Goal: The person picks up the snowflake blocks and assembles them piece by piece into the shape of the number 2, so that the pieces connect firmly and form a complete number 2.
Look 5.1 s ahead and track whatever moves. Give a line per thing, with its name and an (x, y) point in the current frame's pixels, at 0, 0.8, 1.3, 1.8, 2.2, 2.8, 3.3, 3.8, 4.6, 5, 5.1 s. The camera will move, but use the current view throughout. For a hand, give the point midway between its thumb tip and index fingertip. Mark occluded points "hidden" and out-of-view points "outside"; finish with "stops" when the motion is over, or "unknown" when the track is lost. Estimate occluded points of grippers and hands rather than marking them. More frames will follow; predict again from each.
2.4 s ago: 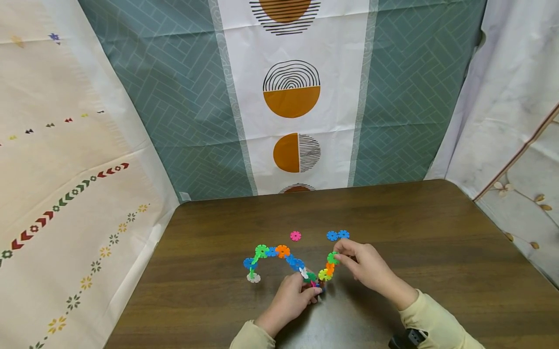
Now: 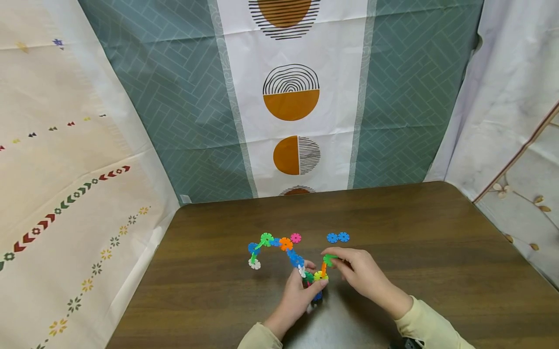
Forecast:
green snowflake block: (328, 260) (327, 256) (326, 255) (326, 250) (322, 254) (321, 257) (319, 263) (315, 259) stops
blue snowflake block: (343, 237) (343, 237) (343, 237) (343, 237) (343, 237) (343, 237) (343, 237) (343, 237) (343, 237) (346, 244) (348, 247)
right hand: (324, 260) (325, 257) (324, 253) (327, 248) (320, 254) (318, 257) (317, 262) (328, 248) (340, 239) (343, 247) (344, 249)

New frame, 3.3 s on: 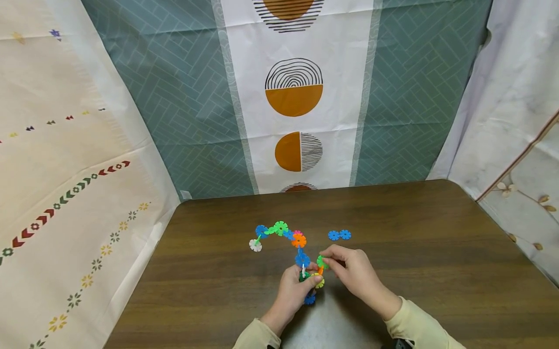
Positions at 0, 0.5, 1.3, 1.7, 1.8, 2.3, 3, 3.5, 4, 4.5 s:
multicolored snowflake block assembly: (302, 260) (293, 259) (291, 258) (292, 259) (292, 259) (293, 259) (298, 260) (300, 261) (302, 261) (294, 260)
blue snowflake block: (345, 235) (345, 235) (345, 235) (348, 242) (350, 246) (343, 250) (329, 248) (326, 253) (326, 254) (322, 249)
right hand: (319, 261) (330, 246) (341, 237) (344, 245) (346, 247) (340, 251) (326, 245) (323, 250) (323, 252) (322, 245)

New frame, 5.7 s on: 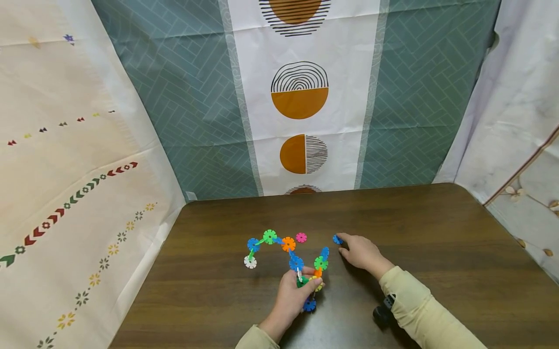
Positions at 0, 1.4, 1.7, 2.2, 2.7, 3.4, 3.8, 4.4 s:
blue snowflake block: (325, 252) (325, 253) (326, 253) (332, 256) (333, 259) (332, 261) (331, 261) (326, 257)
blue snowflake block: (337, 240) (336, 253) (336, 247) (338, 246) (338, 247) (337, 252) (335, 253) (330, 248)

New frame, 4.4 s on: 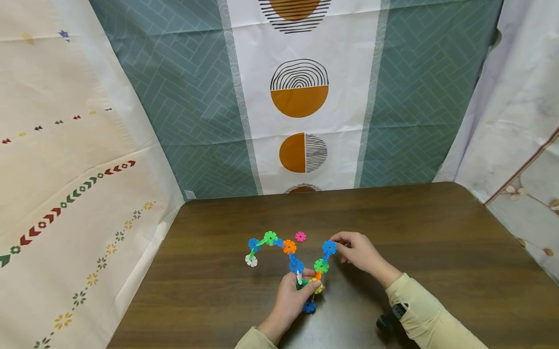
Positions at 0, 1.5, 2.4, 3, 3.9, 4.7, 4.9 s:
blue snowflake block: (329, 248) (323, 247) (328, 250) (334, 254) stops
pink snowflake block: (300, 237) (316, 251) (343, 246) (343, 245) (343, 252) (342, 246) (343, 246)
right hand: (329, 245) (315, 250) (342, 245) stops

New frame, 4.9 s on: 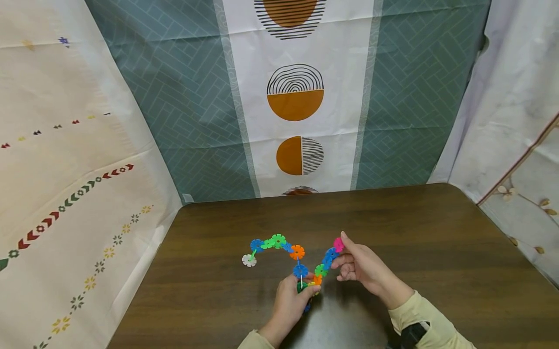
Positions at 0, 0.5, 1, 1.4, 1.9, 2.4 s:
green snowflake block: (321, 269) (320, 270) (322, 271) (324, 276) (330, 282) hidden
blue snowflake block: (328, 261) (327, 263) (329, 264) (332, 269) (338, 277) hidden
blue snowflake block: (332, 254) (332, 255) (334, 256) (338, 261) (346, 271) hidden
pink snowflake block: (339, 245) (339, 247) (341, 247) (345, 254) (356, 265) hidden
right hand: (335, 246) (335, 248) (339, 250) (339, 248) (348, 268) unknown

